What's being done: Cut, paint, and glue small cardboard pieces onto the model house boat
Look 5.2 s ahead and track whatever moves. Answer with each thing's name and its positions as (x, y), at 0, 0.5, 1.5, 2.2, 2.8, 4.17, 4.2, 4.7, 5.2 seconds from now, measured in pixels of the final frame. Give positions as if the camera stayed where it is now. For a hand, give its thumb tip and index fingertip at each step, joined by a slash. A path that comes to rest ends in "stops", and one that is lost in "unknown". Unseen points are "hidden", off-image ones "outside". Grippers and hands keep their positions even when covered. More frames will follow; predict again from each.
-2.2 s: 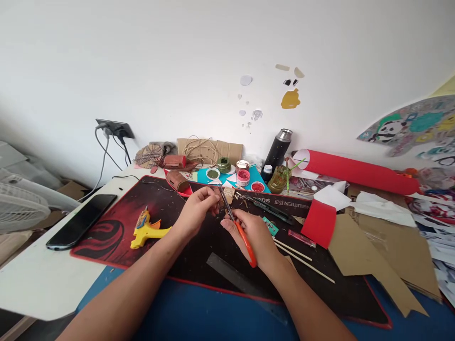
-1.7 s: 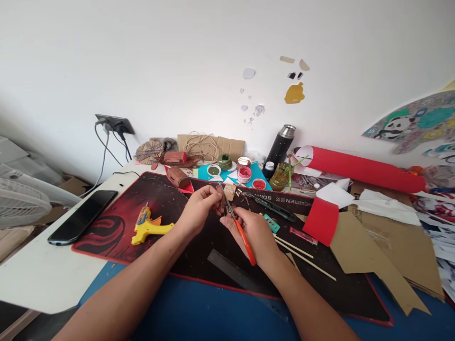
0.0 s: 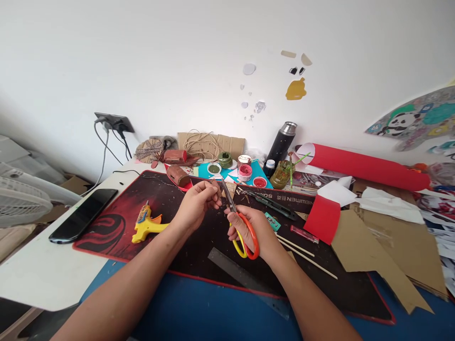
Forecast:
right hand: (224, 213)/(222, 216) (224, 213)/(221, 215) (221, 214)/(228, 223) (220, 218)/(230, 227) (217, 220)/(226, 231) (255, 200)/(212, 218) (254, 200)/(211, 218) (255, 198)/(212, 219) (246, 199)/(218, 227)

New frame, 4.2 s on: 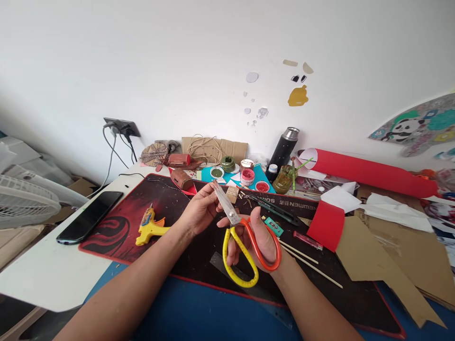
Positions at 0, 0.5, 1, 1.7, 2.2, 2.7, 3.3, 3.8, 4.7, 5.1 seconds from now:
scissors with orange and yellow handles: (240, 228) (240, 227) (240, 226) (243, 227) (242, 227) (254, 213) (256, 211) stops
small brown cardboard piece: (216, 194) (218, 193) (218, 194) (219, 195) (221, 196) (223, 197) (230, 201) (241, 209) (243, 208) (242, 206)
left hand: (224, 192)/(219, 191) (224, 192)/(219, 191) (225, 192)/(221, 191) (225, 195)/(220, 192) (228, 195)/(223, 196) (227, 192)/(219, 197) (234, 197)/(227, 201) (242, 209)/(239, 213) (248, 215)/(240, 209) (246, 210)/(238, 207)
right hand: (257, 204)/(214, 222) (257, 203)/(215, 223) (249, 203)/(220, 231) (243, 206)/(229, 234) (244, 207)/(231, 233) (244, 201)/(240, 211) (249, 197)/(241, 208) (248, 199)/(246, 211) stops

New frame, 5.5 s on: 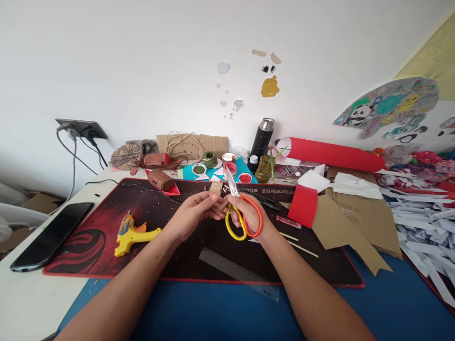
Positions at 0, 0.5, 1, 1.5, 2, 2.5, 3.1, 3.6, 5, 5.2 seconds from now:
scissors with orange and yellow handles: (239, 201) (238, 203) (235, 206) (237, 204) (238, 203) (240, 201) (238, 202) (237, 203) (227, 207) (225, 209)
small brown cardboard piece: (223, 200) (218, 194) (217, 198) (220, 199) (220, 196) (221, 196) (218, 196) (219, 197) (209, 192) (206, 192)
left hand: (222, 197)/(223, 204) (218, 197)/(217, 186) (213, 192)/(209, 192) (219, 195)/(213, 196) (218, 195)/(214, 194) (217, 196)/(211, 197) (215, 192)/(210, 195) (214, 192)/(211, 197) (210, 187)/(206, 194) (207, 185)/(202, 194)
right hand: (227, 195)/(229, 206) (228, 194)/(226, 203) (222, 199)/(221, 207) (224, 197)/(226, 206) (227, 195)/(228, 203) (228, 195)/(229, 203) (227, 194)/(224, 203) (226, 197)/(226, 206) (222, 197)/(212, 209) (225, 198)/(209, 209)

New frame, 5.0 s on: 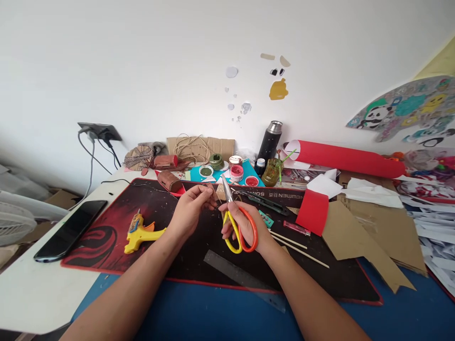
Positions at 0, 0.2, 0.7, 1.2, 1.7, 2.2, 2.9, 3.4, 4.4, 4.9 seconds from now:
scissors with orange and yellow handles: (233, 210) (230, 212) (229, 220) (229, 222) (229, 225) (228, 223) (228, 223) (229, 222) (231, 219) (231, 216)
right hand: (228, 199)/(218, 211) (231, 201)/(215, 211) (214, 218)/(222, 228) (212, 218)/(222, 230) (213, 219)/(226, 230) (213, 220)/(225, 230) (214, 220)/(232, 230) (213, 218)/(230, 230) (214, 216)/(224, 228) (215, 213)/(222, 226)

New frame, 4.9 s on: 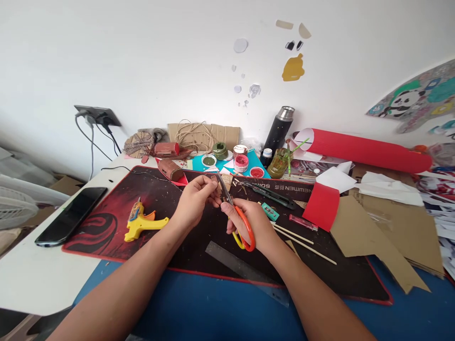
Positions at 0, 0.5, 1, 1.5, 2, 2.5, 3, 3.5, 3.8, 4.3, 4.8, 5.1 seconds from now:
scissors with orange and yellow handles: (235, 208) (235, 211) (234, 213) (234, 213) (237, 206) (235, 209) (230, 214) (229, 212) (233, 211) (230, 216) stops
small brown cardboard piece: (218, 185) (218, 186) (218, 187) (219, 189) (215, 184) (212, 182) (210, 180) (208, 181) (209, 181) (212, 183) stops
left hand: (222, 181)/(213, 188) (221, 182)/(211, 188) (225, 184)/(214, 190) (225, 186)/(215, 191) (219, 180)/(210, 187) (214, 178)/(205, 185) (212, 178)/(204, 185) (210, 178)/(202, 185) (210, 179)/(202, 184) (214, 180)/(205, 184) (216, 182)/(208, 185) (217, 182)/(209, 186)
right hand: (218, 205)/(226, 218) (217, 207)/(223, 217) (217, 207)/(227, 221) (216, 208)/(231, 222) (224, 198)/(227, 214) (216, 209)/(222, 213) (212, 221)/(219, 216) (216, 216)/(217, 212) (217, 206)/(223, 217) (212, 214)/(223, 224) (213, 212)/(228, 225) (213, 213)/(228, 224)

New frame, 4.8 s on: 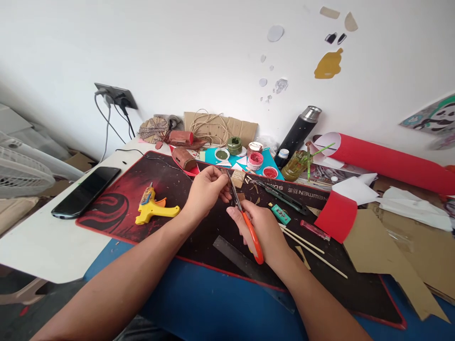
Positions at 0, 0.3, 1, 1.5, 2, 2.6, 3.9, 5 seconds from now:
scissors with orange and yellow handles: (244, 214) (244, 214) (248, 206) (261, 199) (262, 199) (257, 202) (244, 210) (245, 212)
small brown cardboard piece: (229, 178) (229, 179) (228, 176) (248, 192) (249, 194) (242, 199) (229, 181) (233, 185)
left hand: (232, 177)/(223, 179) (232, 177)/(223, 180) (232, 171)/(221, 176) (241, 191)/(247, 193) (250, 186)/(243, 191) (251, 188)/(239, 195) (234, 171)/(226, 180) (239, 176)/(229, 181)
right hand: (226, 207)/(239, 222) (226, 208)/(239, 221) (237, 196)/(238, 213) (255, 185)/(249, 203) (248, 192)/(253, 205) (244, 192)/(247, 206) (233, 209)/(230, 208) (232, 203)/(235, 219)

